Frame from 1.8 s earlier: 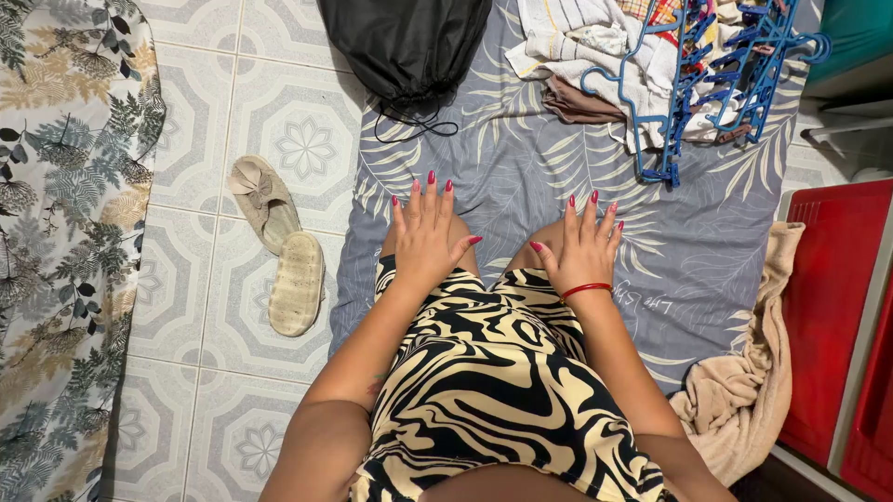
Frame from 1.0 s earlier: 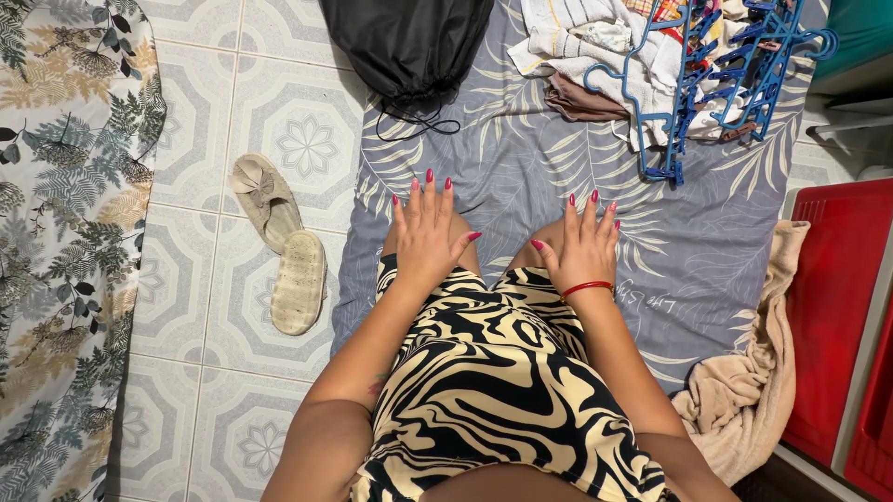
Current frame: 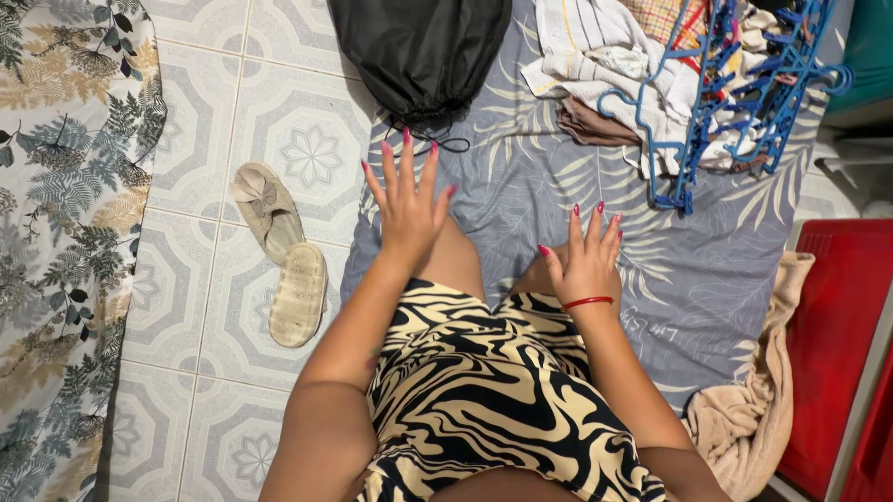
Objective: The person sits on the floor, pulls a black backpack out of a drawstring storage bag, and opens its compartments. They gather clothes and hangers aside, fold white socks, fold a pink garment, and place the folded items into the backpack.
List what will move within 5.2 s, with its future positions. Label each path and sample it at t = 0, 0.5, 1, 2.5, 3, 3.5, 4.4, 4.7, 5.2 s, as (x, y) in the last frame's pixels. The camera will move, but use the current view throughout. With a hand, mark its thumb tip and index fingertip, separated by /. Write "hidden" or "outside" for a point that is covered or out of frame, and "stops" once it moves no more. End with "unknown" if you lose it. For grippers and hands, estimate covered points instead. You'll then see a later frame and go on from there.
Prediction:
black drawstring bag with white logo: (421, 53) (421, 53) (412, 40) (330, 193) (322, 197) (318, 197) (325, 198) (325, 202) (369, 198)
black leather backpack: hidden hidden hidden hidden hidden (375, 273) hidden hidden (434, 261)
left hand: (450, 190)/(432, 153) (423, 131)/(419, 105) (406, 124)/(394, 120) (308, 197)/(286, 173) (232, 234)/(211, 215) (270, 277)/(276, 249) (347, 293)/(346, 236) (343, 295)/(344, 260) (297, 232)/(321, 223)
right hand: (543, 252)/(576, 211) (507, 205)/(523, 162) (485, 199)/(482, 174) (440, 260)/(419, 250) (465, 257)/(454, 241) (469, 157)/(476, 150) (406, 212)/(403, 220) (411, 209)/(417, 210) (443, 232)/(424, 176)

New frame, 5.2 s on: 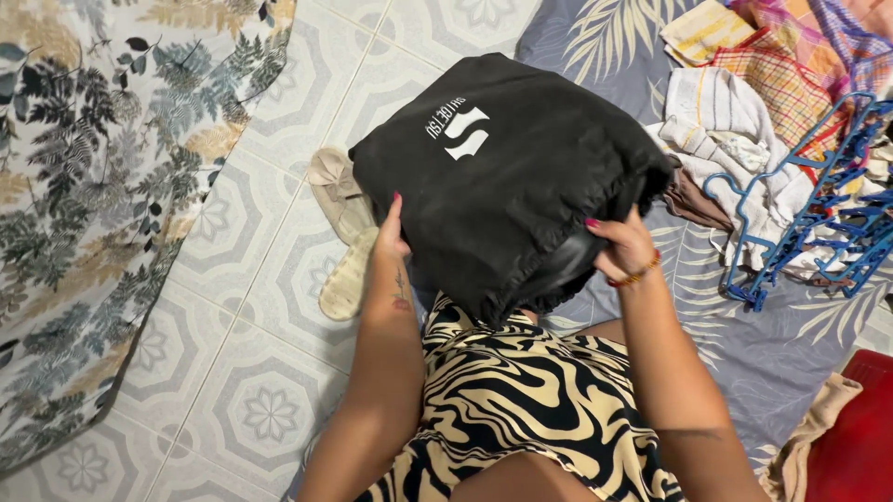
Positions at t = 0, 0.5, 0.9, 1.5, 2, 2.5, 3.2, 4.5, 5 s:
black drawstring bag with white logo: (502, 181) (426, 123) (388, 159) (384, 155) (379, 161) (357, 167) (360, 152) stops
black leather backpack: (575, 251) (658, 243) (600, 254) (594, 243) (672, 250) (701, 261) (713, 316) (566, 182) (563, 184)
left hand: (396, 194)/(415, 196) (308, 80)/(286, 81) (261, 148)/(244, 148) (538, 182)/(548, 141) (418, 123)/(421, 111) (402, 120)/(409, 96) (641, 215)/(651, 195) (537, 213)/(538, 186) (527, 222)/(535, 185)
right hand: (592, 228)/(591, 173) (760, 291)/(769, 238) (724, 269)/(743, 229) (688, 252)/(689, 224) (805, 333)/(835, 298) (786, 283)/(834, 250) (819, 334)/(825, 305) (546, 221)/(547, 215) (542, 215)/(550, 212)

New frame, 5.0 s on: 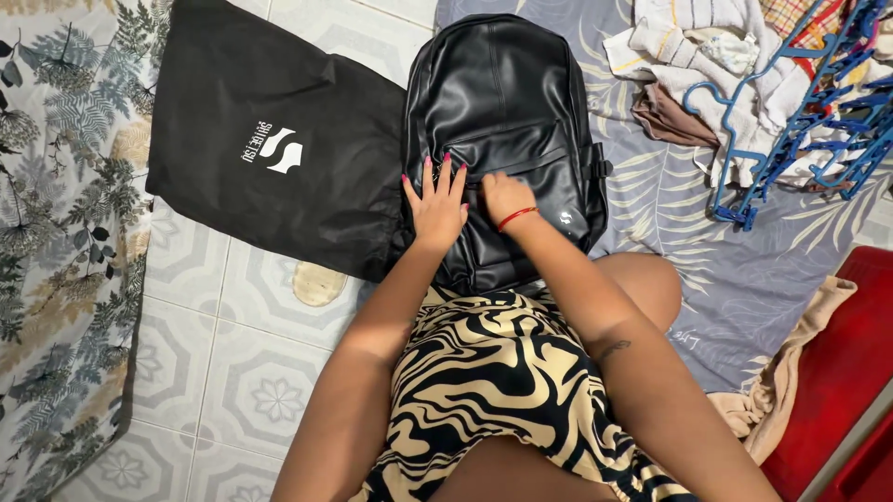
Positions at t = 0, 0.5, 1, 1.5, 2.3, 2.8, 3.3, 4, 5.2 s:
black leather backpack: (502, 151) (502, 158) (505, 157) (502, 150) (573, 217) (556, 262) (553, 279) (620, 301) (599, 281)
left hand: (465, 208)/(463, 167) (458, 207)/(457, 169) (440, 195)/(420, 176) (460, 196)/(453, 192) (473, 304)/(465, 302) (560, 270)/(570, 244) (561, 265)/(560, 275) (616, 276)/(630, 270) (625, 257)/(591, 259)
right hand: (486, 191)/(494, 185) (589, 165)/(602, 161) (536, 178)/(534, 163) (449, 167)/(458, 147) (701, 110)/(699, 127) (614, 281)/(620, 315) (627, 343)/(631, 377) (738, 316)/(734, 340) (737, 289)/(751, 312)

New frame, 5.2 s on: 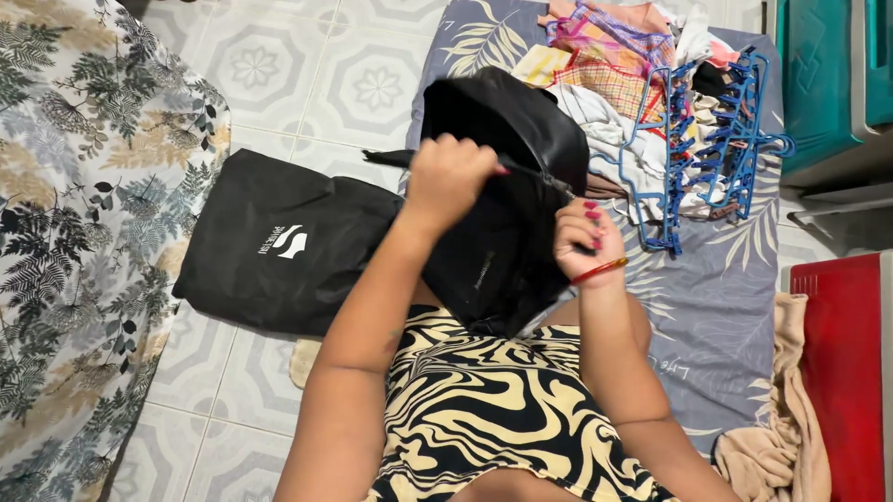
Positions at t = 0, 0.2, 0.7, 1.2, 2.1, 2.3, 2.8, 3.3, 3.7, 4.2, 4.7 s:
black leather backpack: (502, 202) (490, 196) (469, 187) (495, 202) (491, 241) (500, 250) (489, 261) (491, 267) (497, 212) (462, 198) (385, 184)
left hand: (502, 165)/(485, 169) (488, 145)/(477, 148) (414, 117)/(411, 115) (460, 283)/(454, 283) (510, 209)/(510, 220) (516, 241)/(501, 238) (482, 272)/(463, 234) (498, 250)/(477, 220) (438, 198)/(447, 172) (347, 131)/(359, 94) (250, 127)/(253, 81)
right hand: (587, 201)/(599, 210) (579, 200)/(589, 215) (539, 276)/(553, 290) (576, 284)/(587, 277) (544, 260)/(563, 232) (557, 280)/(572, 272) (555, 316)/(568, 325) (555, 332)/(583, 331) (484, 266)/(476, 233) (412, 230)/(411, 206) (368, 228)/(364, 206)

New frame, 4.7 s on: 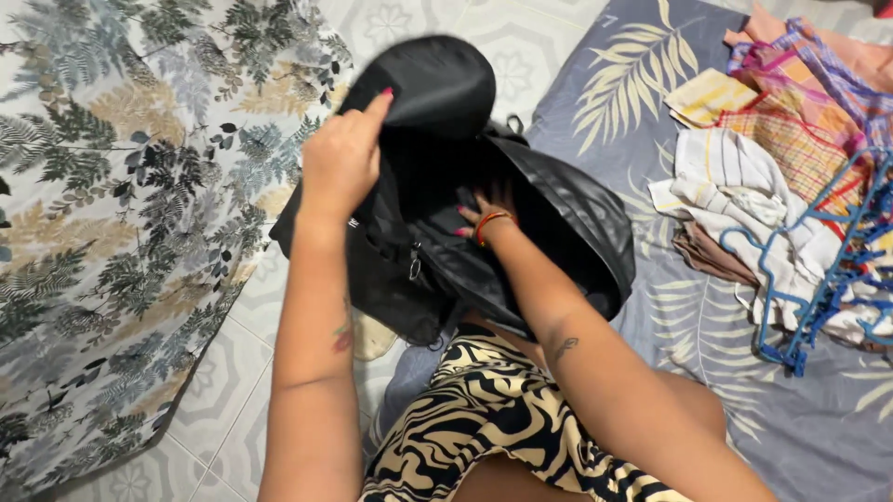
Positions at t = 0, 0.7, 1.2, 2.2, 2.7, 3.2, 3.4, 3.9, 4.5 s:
black leather backpack: (488, 202) (486, 230) (508, 213) (495, 223) stops
blue clip hanger: (809, 265) (809, 265) (809, 265) (790, 387) (865, 452) (796, 490) (792, 472) (786, 461) (758, 440)
bunch of white, pink and plaid cloths: (770, 146) (770, 146) (770, 146) (816, 300) (742, 345) (700, 333) (729, 344) (720, 337) (695, 323)
white socks: hidden hidden hidden outside (887, 374) (829, 373) outside (841, 440) (776, 405)
left hand: (372, 134)/(388, 91) (430, 217)/(438, 194) (552, 259)/(566, 233) (706, 275)/(735, 230) (783, 361)/(769, 347) (883, 449)/(890, 452) (767, 417)/(819, 382) (699, 409)/(729, 363) (683, 403)/(702, 389)
right hand: (455, 236)/(459, 209) (563, 350)/(568, 329) (699, 379)/(704, 368) outside (723, 425)/(750, 413) (732, 406)/(752, 391) (759, 431)/(768, 411) (766, 436)/(789, 413) (725, 427)/(757, 409)

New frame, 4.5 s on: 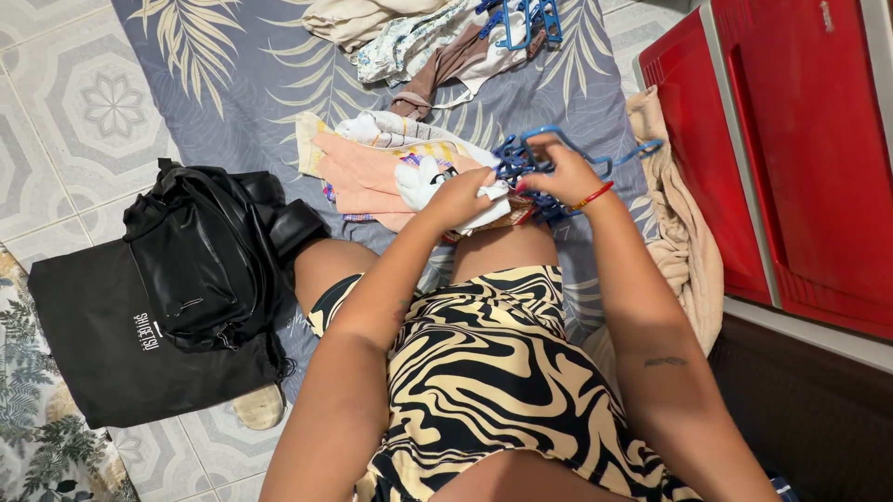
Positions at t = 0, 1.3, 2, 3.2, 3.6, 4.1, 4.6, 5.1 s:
blue clip hanger: (547, 167) (547, 163) (533, 166) (514, 163) (562, 154) (543, 168) (536, 186) (556, 168)
white socks: (440, 188) (435, 197) (433, 203) (430, 207) stops
left hand: (494, 196)/(496, 171) (500, 201)/(495, 187) (498, 199)/(496, 185) (491, 213)/(494, 194) (497, 227)/(490, 191) (502, 222)/(501, 213) (502, 221)/(499, 212) (495, 212)/(490, 201)
right hand: (520, 185)/(528, 148) (527, 195)/(528, 165) (521, 194)/(509, 148) (516, 200)/(508, 189) (547, 189)/(543, 183) (526, 233)/(525, 213) (525, 230)/(526, 210) (537, 208)/(546, 204)

